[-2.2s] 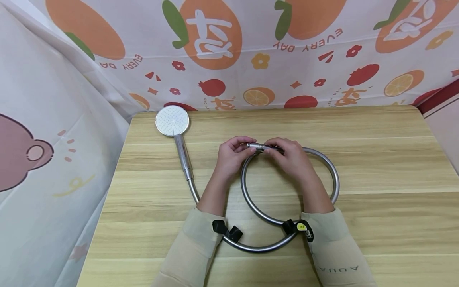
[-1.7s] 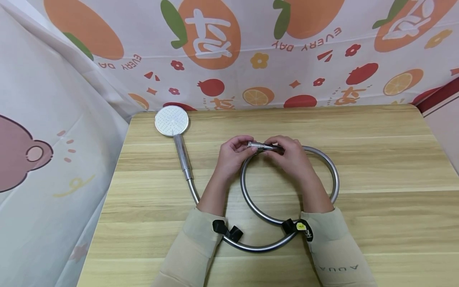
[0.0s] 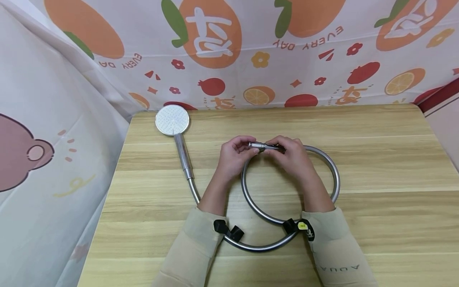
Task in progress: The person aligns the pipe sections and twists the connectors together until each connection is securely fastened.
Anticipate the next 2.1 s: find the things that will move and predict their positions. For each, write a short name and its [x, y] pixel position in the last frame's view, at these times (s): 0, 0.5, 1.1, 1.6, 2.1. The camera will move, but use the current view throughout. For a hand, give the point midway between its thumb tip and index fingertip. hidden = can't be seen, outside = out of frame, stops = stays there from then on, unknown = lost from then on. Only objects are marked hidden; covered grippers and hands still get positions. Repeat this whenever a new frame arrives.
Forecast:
right hand: [253, 149] [254, 148] [255, 147] [258, 143] [290, 136]

